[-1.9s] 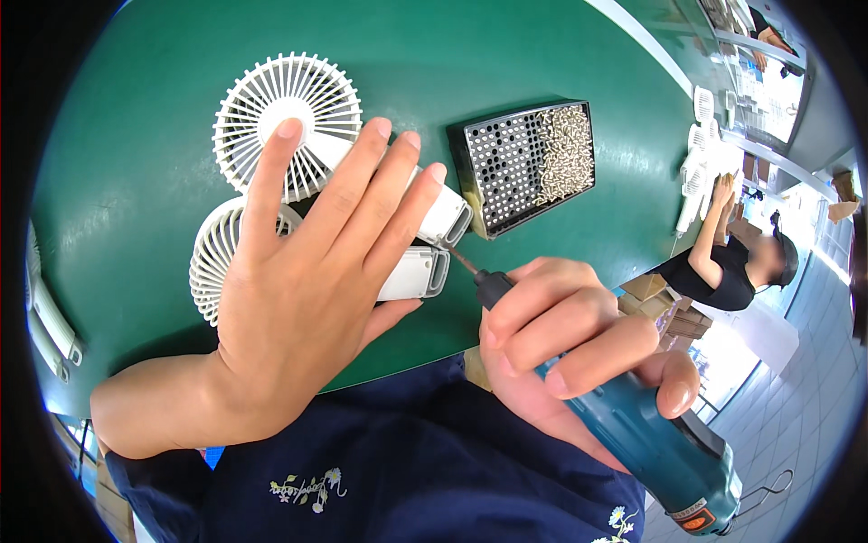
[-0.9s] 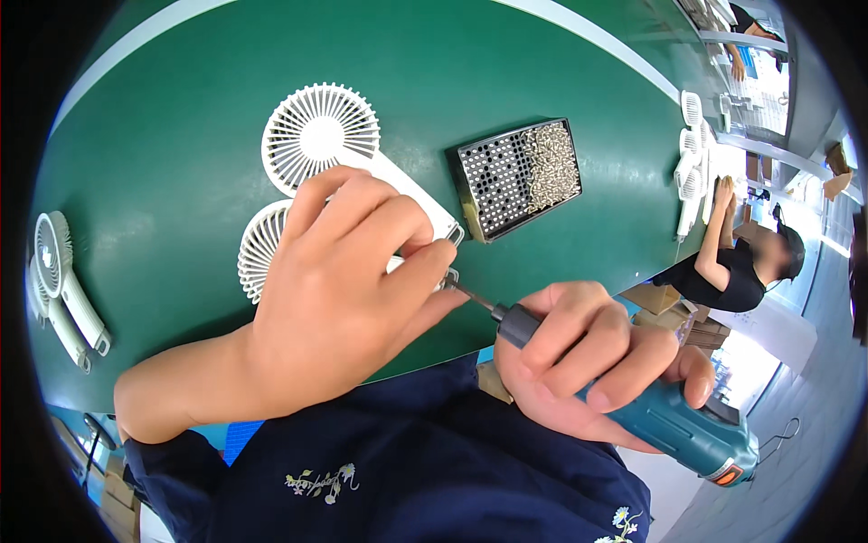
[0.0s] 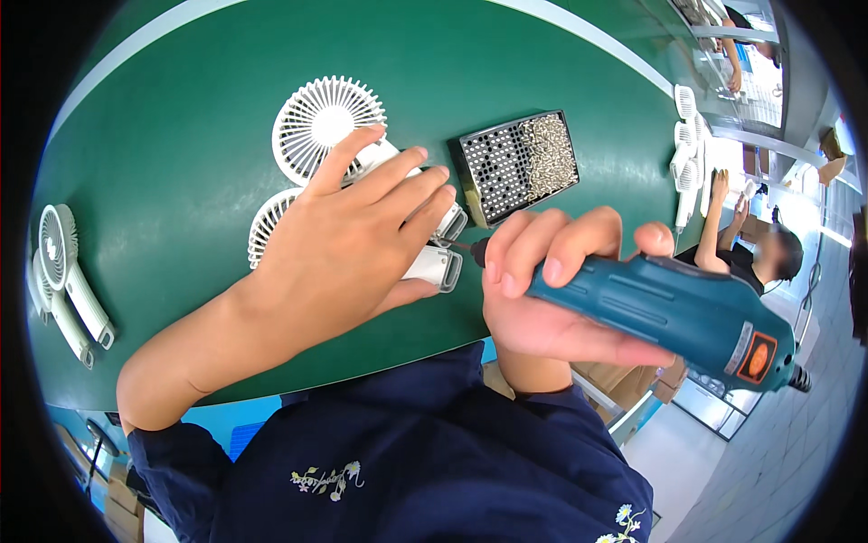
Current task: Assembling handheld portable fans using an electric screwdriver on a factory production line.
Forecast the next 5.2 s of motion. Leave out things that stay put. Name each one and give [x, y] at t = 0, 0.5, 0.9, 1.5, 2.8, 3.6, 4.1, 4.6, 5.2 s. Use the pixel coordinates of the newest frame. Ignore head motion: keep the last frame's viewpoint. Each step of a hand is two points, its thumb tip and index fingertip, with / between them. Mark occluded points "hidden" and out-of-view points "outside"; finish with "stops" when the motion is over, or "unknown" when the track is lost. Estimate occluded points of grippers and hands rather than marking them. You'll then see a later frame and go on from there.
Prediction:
teal electric screwdriver: [644, 301] [636, 313] [675, 317] [662, 224] [646, 247] [665, 225] [668, 239] [639, 314] [617, 344]
white handheld fan: [366, 153] [372, 150] [362, 150] [336, 131] [333, 132] [338, 131] [336, 135] [335, 131] [339, 127]
white handheld fan: [346, 247] [348, 250] [349, 248] [345, 224] stops
left hand: [418, 284]/[441, 196] [424, 280]/[443, 198] [420, 275]/[440, 185] [394, 232]/[414, 133] [397, 239]/[421, 137] [392, 237]/[417, 136] [391, 238]/[417, 136] [397, 236]/[421, 134] [403, 235]/[426, 134]
right hand: [672, 378]/[676, 229] [666, 372]/[641, 236] [705, 389]/[742, 249] [688, 297]/[676, 154] [687, 333]/[673, 143] [685, 306]/[661, 153] [683, 323]/[680, 164] [681, 396]/[698, 220] [646, 424]/[689, 273]

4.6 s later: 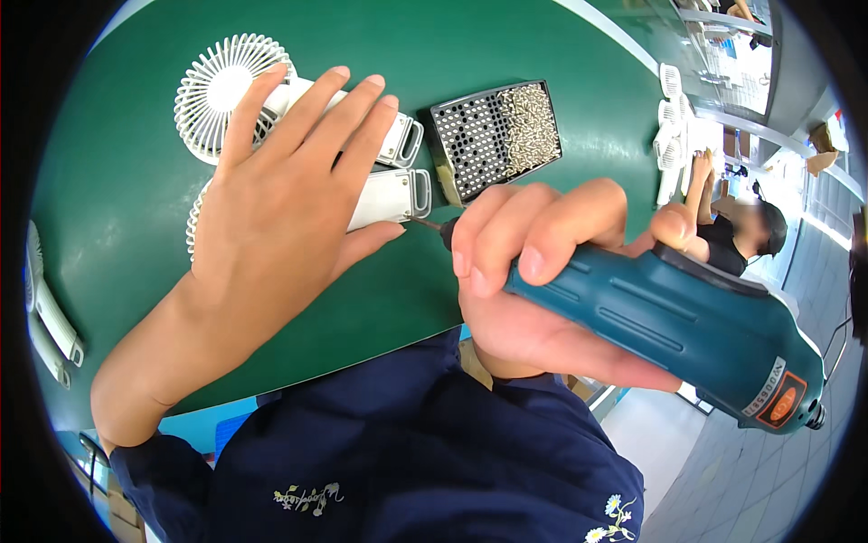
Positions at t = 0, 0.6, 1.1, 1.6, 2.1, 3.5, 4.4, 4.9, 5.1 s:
teal electric screwdriver: [640, 312] [614, 345] [630, 326] [649, 341] [634, 361] [643, 290] [490, 258] [425, 239] [464, 209]
white handheld fan: [301, 208] [299, 209] [298, 207] [284, 216] [291, 221] [350, 168] [300, 298] [289, 312] [229, 250]
left hand: [361, 219]/[386, 104] [367, 219]/[391, 104] [371, 214]/[392, 106] [391, 259]/[401, 237] [367, 260]/[406, 210] [383, 224]/[416, 182] [340, 309]/[358, 260] [336, 316]/[357, 272] [293, 278]/[312, 219]
right hand: [680, 399]/[716, 211] [642, 428]/[701, 270] [672, 397]/[695, 248] [700, 410]/[732, 268] [669, 425]/[711, 292] [652, 382]/[653, 225] [418, 301]/[430, 311] [378, 307]/[381, 306] [410, 235]/[399, 222]

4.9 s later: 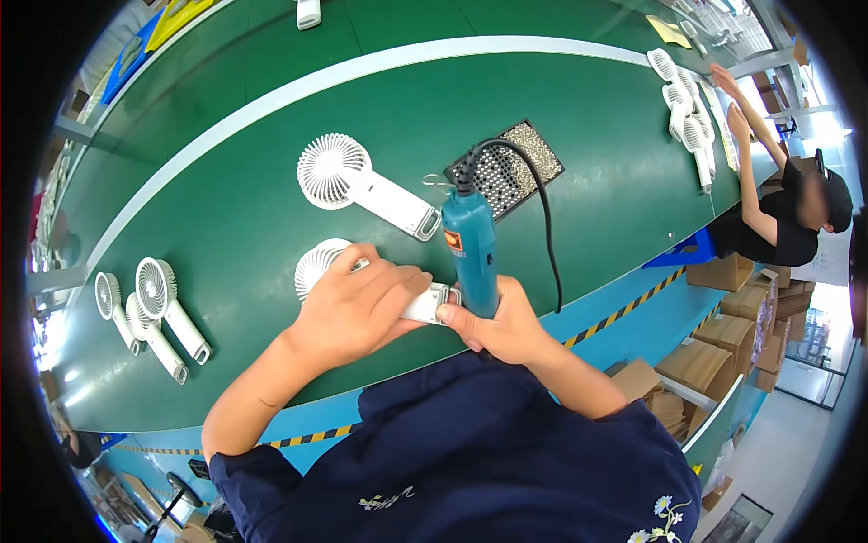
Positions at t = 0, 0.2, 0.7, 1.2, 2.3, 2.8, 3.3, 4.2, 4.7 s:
teal electric screwdriver: [472, 258] [500, 233] [477, 211] [469, 216] [663, 189] [684, 193] [691, 191] [679, 229] [614, 206]
white handheld fan: [366, 189] [366, 189] [376, 196] [359, 214] [616, 124] [661, 144] [689, 143] [704, 139] [704, 139]
white handheld fan: [369, 289] [334, 255] [333, 280] [333, 280] [572, 151] [634, 109] [670, 106] [682, 105] [682, 105]
white handheld fan: [308, 10] [308, 10] [308, 10] [308, 10] [308, 10] [308, 10] [308, 10] [309, 88] [175, 326]
left hand: [414, 320]/[421, 280] [382, 295]/[388, 251] [387, 227]/[413, 197] [379, 248]/[405, 212] [540, 163]/[574, 157] [631, 141]/[635, 120] [677, 145]/[679, 117] [296, 109]/[306, 113] [213, 312]/[192, 319]
right hand: [444, 310]/[450, 314] [461, 257]/[458, 254] [438, 238]/[441, 252] [435, 249]/[443, 259] [634, 190]/[617, 187] [669, 179]/[662, 180] [697, 187]/[688, 187] [708, 199]/[699, 196] [606, 194]/[590, 184]

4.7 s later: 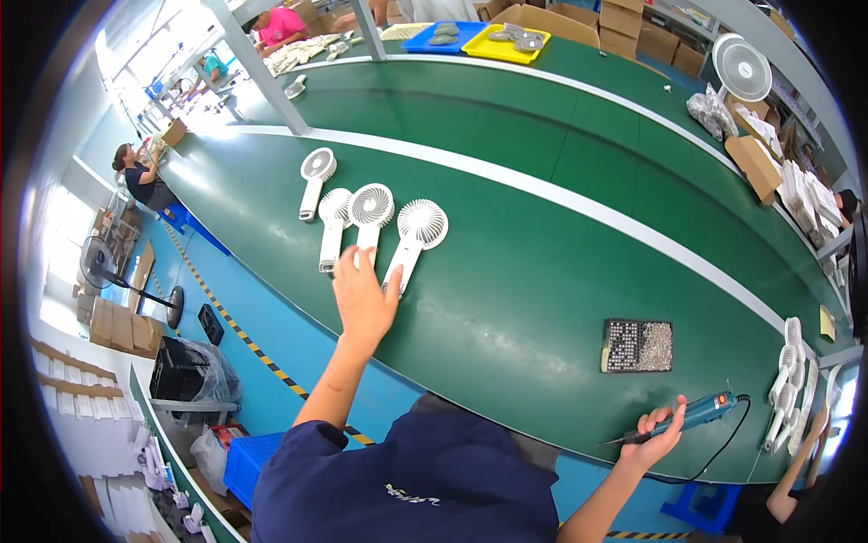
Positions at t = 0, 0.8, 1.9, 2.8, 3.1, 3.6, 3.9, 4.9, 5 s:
teal electric screwdriver: [685, 418] [684, 423] [682, 419] [683, 429] [738, 405] [726, 349] [703, 339] [692, 339] [687, 344]
white handheld fan: [412, 244] [569, 292] [569, 292] [569, 292] [569, 292] [556, 308] [562, 309] [576, 301] [580, 296]
white handheld fan: [369, 228] [374, 241] [531, 266] [531, 266] [531, 266] [517, 296] [519, 299] [526, 296] [529, 295]
left hand: [394, 263]/[373, 250] [354, 245]/[357, 236] unknown
right hand: [686, 406]/[680, 394] [688, 410]/[684, 396] [682, 411]/[678, 398] [691, 423]/[684, 400] [743, 437]/[756, 364] [742, 389]/[734, 304] [721, 382]/[710, 296] [724, 369]/[712, 289] [721, 371]/[709, 290]

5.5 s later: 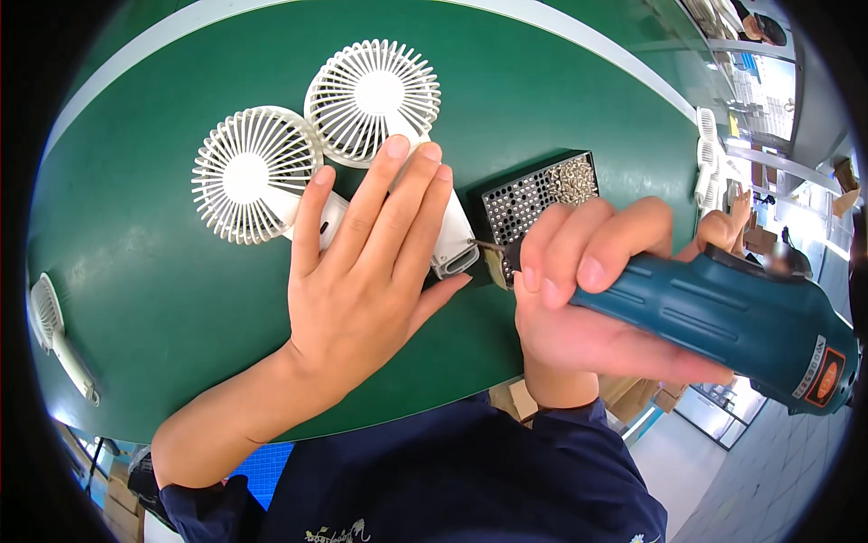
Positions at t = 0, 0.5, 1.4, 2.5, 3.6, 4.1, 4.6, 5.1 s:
teal electric screwdriver: [685, 310] [700, 337] [694, 244] [633, 389] [698, 213] [721, 285] [649, 364] [641, 376]
white handheld fan: [298, 208] [298, 208] hidden [307, 195] [301, 203] [312, 195] stops
right hand: [732, 390]/[720, 202] [734, 416]/[764, 267] [712, 329]/[703, 155] [666, 474]/[696, 314] [726, 277]/[699, 143] [755, 360]/[764, 226] [703, 447]/[742, 300] [681, 450]/[715, 278]

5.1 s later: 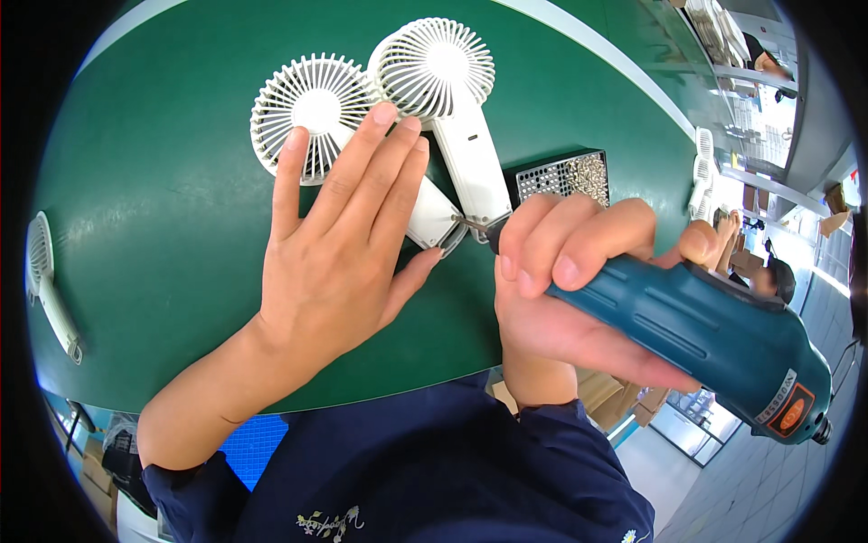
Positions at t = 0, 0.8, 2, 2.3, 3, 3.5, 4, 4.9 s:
teal electric screwdriver: [665, 319] [716, 238] [683, 359] [646, 364] [638, 373] [637, 376] [637, 366] [512, 256]
white handheld fan: [353, 152] [351, 158] [366, 150] [369, 149] hidden hidden [370, 149] [352, 256]
left hand: [412, 246]/[411, 149] [403, 247]/[404, 145] [427, 250]/[420, 145] [434, 249]/[423, 147] unknown
right hand: [696, 399]/[722, 225] [731, 308]/[730, 184] [713, 430]/[758, 290] [672, 448]/[722, 298] [652, 454]/[705, 303] [650, 460]/[705, 311] [661, 441]/[685, 300] [455, 302]/[457, 299]

